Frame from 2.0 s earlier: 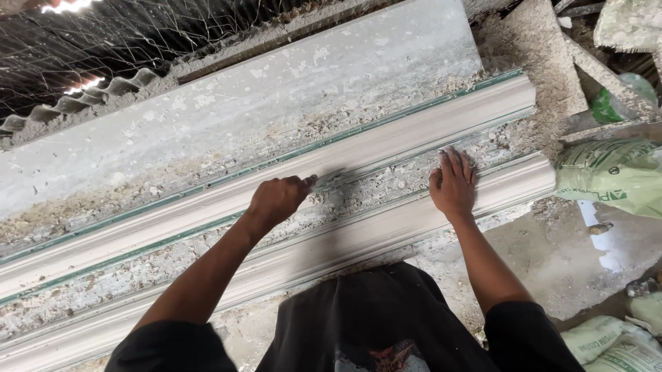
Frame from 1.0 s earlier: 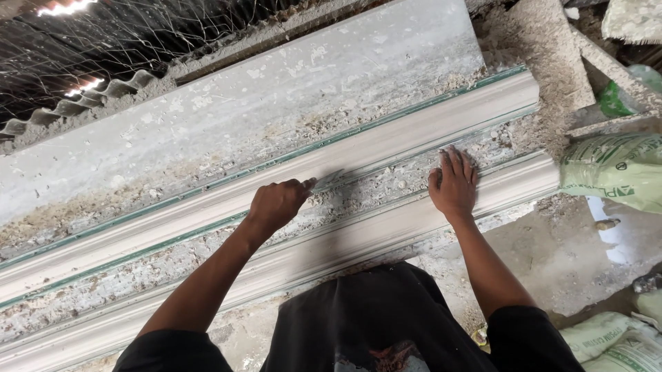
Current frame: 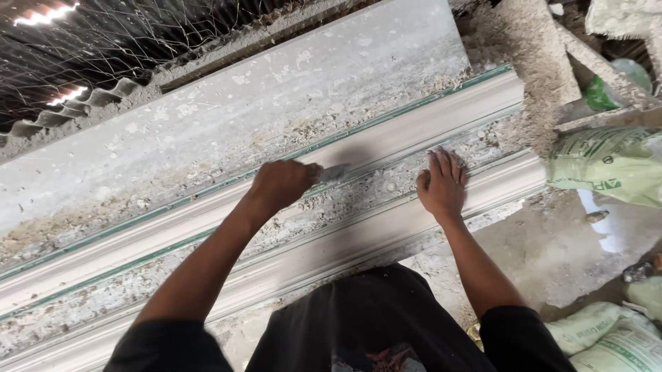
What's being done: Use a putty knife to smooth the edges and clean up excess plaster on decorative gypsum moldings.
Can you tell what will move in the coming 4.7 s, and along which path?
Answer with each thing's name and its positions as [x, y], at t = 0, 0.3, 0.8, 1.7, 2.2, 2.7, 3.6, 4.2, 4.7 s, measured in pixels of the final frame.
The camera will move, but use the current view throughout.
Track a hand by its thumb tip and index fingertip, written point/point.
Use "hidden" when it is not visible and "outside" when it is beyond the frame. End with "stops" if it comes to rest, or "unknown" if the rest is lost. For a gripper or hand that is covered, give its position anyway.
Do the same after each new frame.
metal putty knife: [324, 174] [312, 187] [327, 178] [338, 175] [303, 201] [324, 197] [369, 185] [436, 139] [451, 122]
left hand: [313, 177]/[306, 180] [304, 200]/[304, 190] [317, 189]/[320, 176] [331, 181]/[332, 175] [277, 214]/[297, 196] [300, 217]/[319, 197] [349, 196]/[359, 182] [421, 157]/[423, 147] [434, 130]/[435, 125]
right hand: [423, 173]/[430, 154] [422, 172]/[430, 153] [420, 172]/[429, 152] [419, 175]/[428, 156] [418, 175]/[426, 156] [416, 176]/[423, 156] [417, 176]/[423, 156] [436, 169]/[448, 146] [513, 130]/[521, 112]

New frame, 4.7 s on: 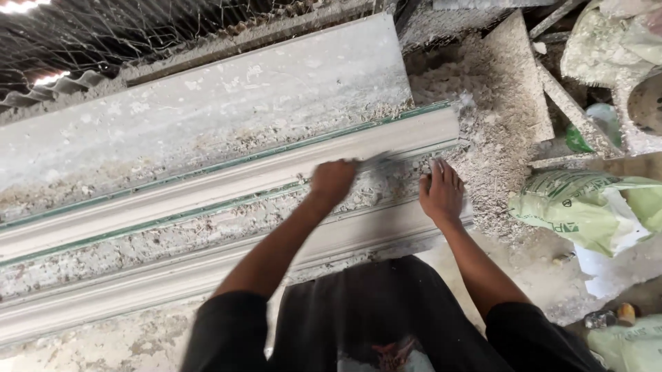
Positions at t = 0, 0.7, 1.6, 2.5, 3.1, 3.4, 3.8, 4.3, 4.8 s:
metal putty knife: [363, 164] [391, 166] [413, 158] [371, 166] [362, 174] [431, 151] [380, 174] [463, 150] [464, 144]
left hand: [344, 171]/[349, 166] [375, 180]/[381, 167] [400, 166]/[394, 160] [368, 175]/[361, 169] [352, 186]/[347, 178] [414, 163]/[418, 154] [364, 190]/[378, 173] [438, 168]/[439, 162] [455, 154]/[455, 147]
right hand: [425, 177]/[435, 161] [419, 177]/[431, 156] [426, 179]/[433, 166] [421, 183]/[430, 175] [425, 185]/[434, 170] [425, 183]/[432, 177] [425, 183]/[433, 184] [421, 191]/[429, 180] [421, 193]/[427, 189]

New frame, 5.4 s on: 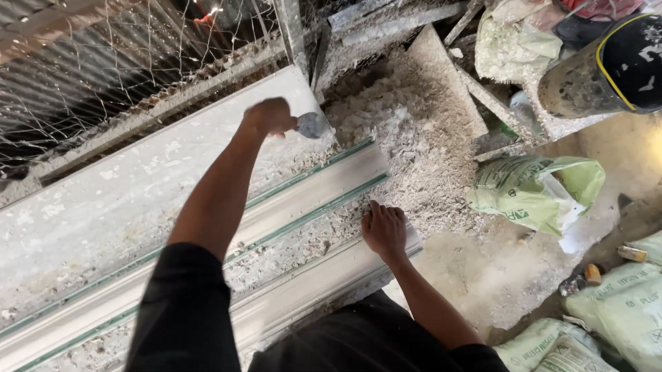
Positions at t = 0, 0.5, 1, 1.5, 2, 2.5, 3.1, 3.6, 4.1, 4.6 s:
metal putty knife: [301, 124] [302, 124] [174, 283] outside outside outside outside outside outside outside
left hand: [297, 126]/[287, 133] [281, 141]/[288, 132] [194, 303]/[176, 294] outside outside outside outside outside outside outside
right hand: [368, 213]/[373, 203] [363, 211]/[369, 201] [356, 195]/[367, 197] [261, 254]/[258, 244] outside outside outside outside outside outside

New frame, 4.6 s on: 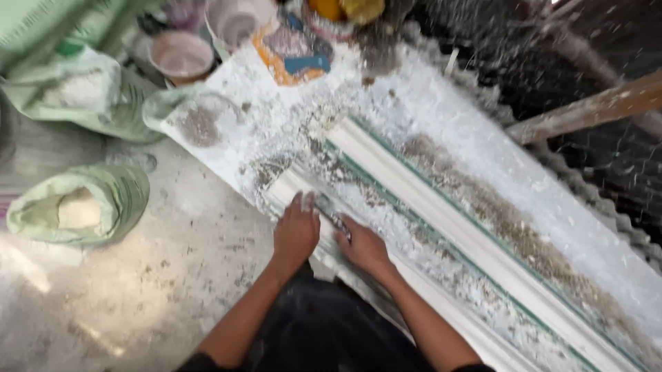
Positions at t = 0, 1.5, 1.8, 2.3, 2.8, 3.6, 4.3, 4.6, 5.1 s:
metal putty knife: [334, 218] [337, 190] [328, 184] [335, 192] [311, 179] [371, 201] [357, 195] [380, 220] [332, 167]
left hand: [316, 213]/[308, 195] [292, 186]/[280, 162] [289, 186]/[279, 163] [288, 185]/[276, 162] [311, 191]/[314, 196] [361, 200]/[355, 193] [333, 179]/[362, 195] [365, 215]/[383, 217] [326, 167]/[324, 160]
right hand: [338, 232]/[343, 212] [335, 191]/[333, 194] [329, 191]/[330, 191] [333, 194]/[336, 192] [310, 225]/[318, 197] [468, 317]/[472, 337] [463, 318]/[470, 338] [469, 315]/[475, 334] [465, 309]/[472, 329]

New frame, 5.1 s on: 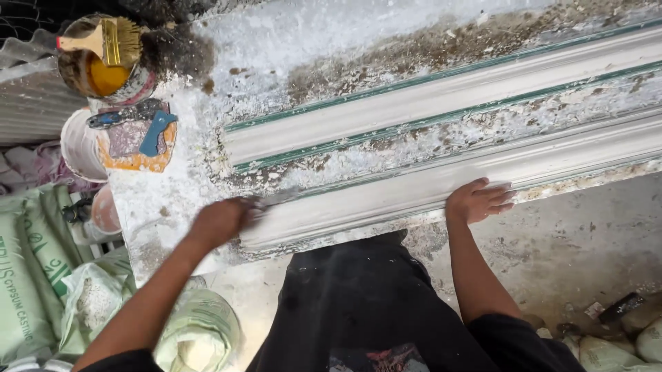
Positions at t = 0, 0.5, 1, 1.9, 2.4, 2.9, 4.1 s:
metal putty knife: [265, 204] [286, 194] [381, 174] [392, 179] [424, 171] [468, 153] [395, 182]
left hand: [259, 212]/[255, 205] [280, 207]/[279, 194] [372, 181]/[366, 177] [375, 192]/[363, 191] [409, 178]/[403, 176] [449, 156]/[445, 156] [357, 197]/[390, 181]
right hand: [489, 177]/[512, 183] [486, 176]/[510, 184] [480, 178]/[506, 184] [532, 169]/[554, 173] stops

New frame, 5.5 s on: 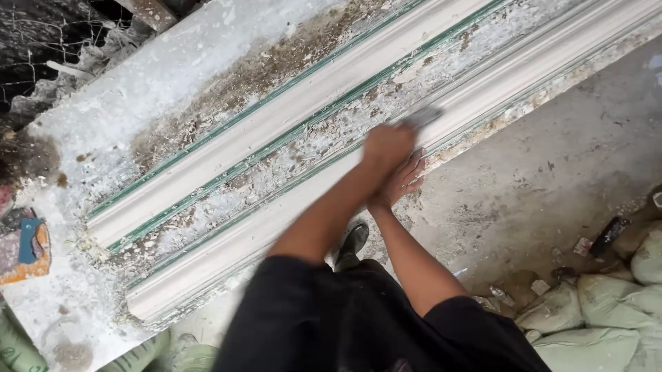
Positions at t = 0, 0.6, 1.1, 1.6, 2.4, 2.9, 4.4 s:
metal putty knife: [412, 124] [297, 177] [343, 157] [496, 81] [451, 99] [406, 124] [384, 127]
left hand: [402, 144]/[400, 136] [299, 190]/[293, 176] [340, 172]/[343, 148] [479, 101]/[476, 98] [442, 104]/[432, 102] [400, 137]/[416, 118] [377, 140]/[361, 135]
right hand: [387, 161]/[414, 152] [402, 157]/[429, 149] [472, 178]/[494, 167] [575, 100]/[591, 81] [587, 56]/[617, 43] [611, 46]/[638, 36] [607, 48]/[625, 33]

